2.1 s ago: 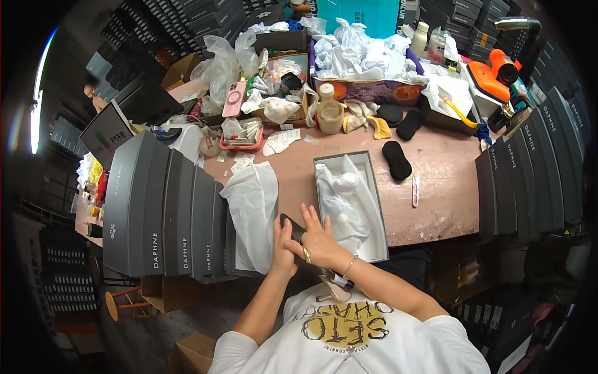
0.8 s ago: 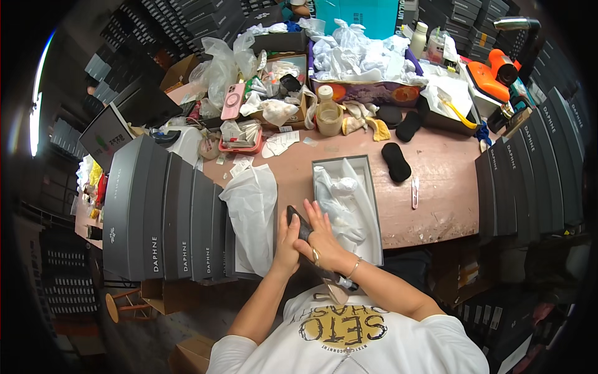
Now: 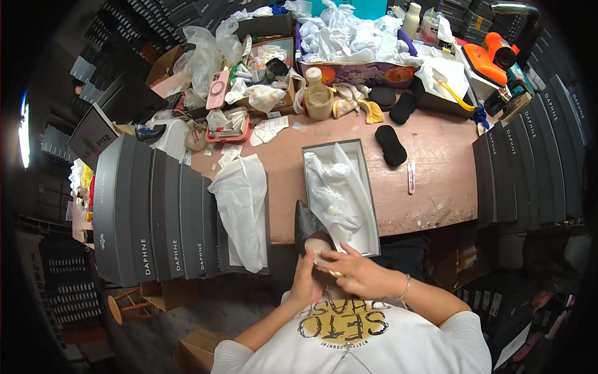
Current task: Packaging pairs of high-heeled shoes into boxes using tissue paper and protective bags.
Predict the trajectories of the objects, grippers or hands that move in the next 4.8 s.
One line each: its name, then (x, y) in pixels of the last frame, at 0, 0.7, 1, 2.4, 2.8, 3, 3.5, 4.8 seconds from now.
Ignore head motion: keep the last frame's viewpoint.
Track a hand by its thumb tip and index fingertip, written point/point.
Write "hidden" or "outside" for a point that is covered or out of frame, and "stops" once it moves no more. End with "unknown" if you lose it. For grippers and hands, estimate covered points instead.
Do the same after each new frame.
black pointed high-heeled shoe: (314, 241) (315, 238) (319, 240) (307, 214) (279, 211) (284, 216) (286, 214) (280, 221)
crumpled white tissue wad: (339, 171) (339, 171) (339, 171) (302, 204) hidden hidden hidden hidden
left hand: (305, 249)/(323, 240) (307, 247)/(331, 251) (315, 260)/(335, 242) (308, 231)/(331, 226) (288, 211)/(302, 196) (290, 214)/(313, 201) (286, 212)/(319, 196) (292, 221)/(268, 198)
right hand: (339, 280)/(322, 263) (332, 272)/(329, 256) (363, 233)/(359, 220) (303, 211)/(302, 164) (324, 265)/(317, 230) (312, 258)/(306, 241) (307, 268)/(304, 258) (319, 229)/(308, 228)

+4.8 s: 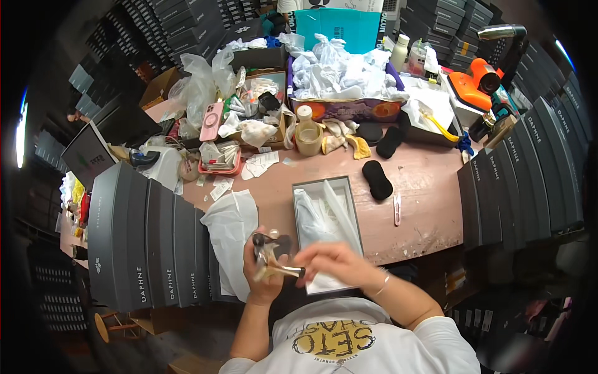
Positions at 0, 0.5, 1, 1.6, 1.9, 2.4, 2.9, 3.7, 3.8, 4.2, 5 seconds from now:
black pointed high-heeled shoe: (272, 256) (290, 267) (309, 278) (301, 295) (295, 295) (284, 287) (296, 270) (296, 246) (279, 244) (276, 243) (268, 214)
black oblong sponge: (377, 180) (368, 184) (313, 242) (318, 264) (317, 250) (307, 301) (382, 195) stops
white protective shoe bag: (315, 220) (315, 220) (315, 220) (315, 220) (315, 220) (315, 220) (315, 220) (315, 220) (315, 220) (311, 227) (309, 233)
crumpled white tissue wad: hidden hidden hidden hidden hidden hidden hidden (275, 235) (270, 228) (268, 221) (265, 207)
left hand: (283, 256)/(261, 234) (284, 259)/(293, 240) (310, 269)/(308, 248) (310, 282)/(314, 263) (307, 286)/(312, 272) (270, 252)/(293, 245) (296, 254)/(303, 247) (242, 259)/(229, 241) (266, 255)/(284, 241) (266, 246)/(291, 247) (292, 258)/(292, 244)
right hand: (309, 265)/(299, 264) (369, 188)/(373, 173) (316, 257)/(311, 249) (341, 281)/(325, 277) (330, 268)/(319, 260) (327, 306)/(302, 303) (361, 221)/(366, 194) (340, 253)/(335, 245) (316, 286)/(316, 260) (321, 257)/(325, 228) (318, 241)/(314, 215)

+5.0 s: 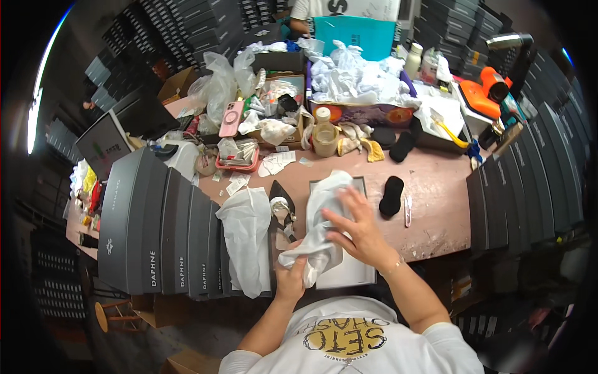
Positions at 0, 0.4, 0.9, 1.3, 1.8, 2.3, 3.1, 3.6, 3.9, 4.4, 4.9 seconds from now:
black pointed high-heeled shoe: (323, 224) (315, 209) (359, 228) (373, 202) (326, 247) (300, 243) (298, 256) (314, 261) (322, 263) (306, 257) (330, 264)
white protective shoe bag: (322, 224) (313, 248) (300, 248) (342, 238) (342, 211) stops
crumpled white tissue wad: hidden (320, 223) (352, 215) (385, 207) (328, 239) (329, 224) (344, 225) stops
left hand: (304, 252)/(305, 239) (278, 243)/(293, 233) (232, 246)/(250, 237) (312, 224)/(316, 210) (332, 269)/(323, 238) (296, 253)/(296, 237) (280, 232)/(286, 224) (295, 236)/(303, 226) (305, 227)/(316, 219) (292, 228)/(298, 220) (315, 230)/(325, 221)
right hand: (331, 234)/(328, 209) (304, 299)/(300, 289) (374, 237)/(380, 221) (402, 218)/(406, 216) (331, 251)/(331, 230) (327, 226)/(324, 221) (281, 273)/(295, 259) (322, 301)/(317, 281) (323, 260)/(326, 255) (306, 248)/(313, 247) (327, 258)/(330, 259)

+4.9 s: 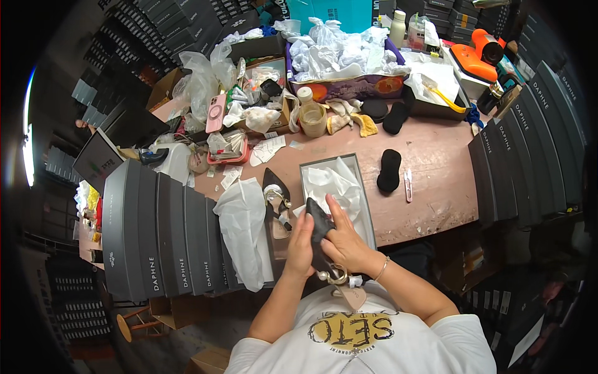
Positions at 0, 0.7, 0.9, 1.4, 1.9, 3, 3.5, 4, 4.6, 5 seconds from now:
black pointed high-heeled shoe: (327, 249) (304, 247) (312, 249) (297, 227) (303, 219) (289, 229) (304, 230) (308, 222) (290, 226) (308, 209)
crumpled white tissue wad: (336, 207) (336, 207) (336, 207) (336, 207) (336, 207) (335, 207) (300, 229) (300, 209) hidden hidden
left hand: (307, 215)/(318, 204) (278, 221)/(291, 205) (283, 212)/(298, 200) (272, 204)/(292, 201) (276, 198)/(294, 195) (270, 236)/(299, 229) (310, 252)/(298, 224) (297, 230)/(319, 224) (289, 224)/(321, 209) (312, 252)/(291, 234)
right hand: (323, 243)/(328, 243) (312, 268)/(310, 259) (332, 264)/(315, 258) (354, 213)/(342, 209) (307, 184)/(298, 196) (332, 217)/(326, 201) (311, 236)/(299, 221) (324, 213)/(329, 189) (313, 272)/(310, 259) (328, 234)/(325, 227)

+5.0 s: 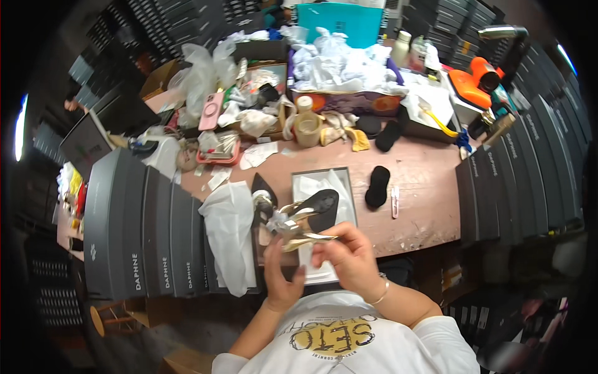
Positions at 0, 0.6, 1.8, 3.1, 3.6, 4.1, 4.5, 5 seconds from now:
black pointed high-heeled shoe: (263, 200) (263, 200) (263, 200) (263, 200) (263, 200) (267, 197) (283, 238) (289, 250)
black pointed high-heeled shoe: (306, 218) (320, 218) (333, 248) (318, 261) (337, 225) (326, 241) (320, 230) (320, 230)
black oblong sponge: (377, 187) (381, 184) (346, 207) (378, 169) (392, 170) stops
left hand: (301, 261)/(282, 241) (300, 207)/(313, 200) (333, 251)/(325, 246) (317, 276)/(312, 235) (265, 247)/(268, 220) (268, 207)/(266, 198) (287, 226)/(283, 224) (278, 234)/(288, 224)
right hand: (324, 245)/(321, 238) (375, 189)/(382, 176) (354, 219)/(350, 210) (362, 189)/(364, 168) (358, 257)/(371, 215) (320, 242)/(312, 214) (301, 237)/(306, 237) (301, 269)/(302, 248)

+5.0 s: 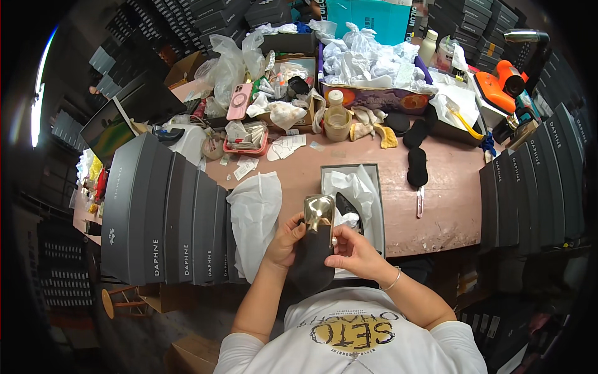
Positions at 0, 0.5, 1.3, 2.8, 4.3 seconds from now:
black pointed high-heeled shoe: (314, 243) (305, 252) (314, 265) (354, 230) (465, 207)
white protective shoe bag: (254, 220) (254, 220) (254, 220) (333, 183) (465, 204)
left hand: (303, 227)/(314, 218) (300, 223)/(315, 222) (281, 239)/(291, 228) (300, 220)/(296, 221) (335, 187)/(338, 171)
right hand: (324, 263)/(327, 243) (368, 208)/(360, 205) (341, 309)/(340, 279) (358, 212)/(344, 216) (353, 256)/(343, 229)

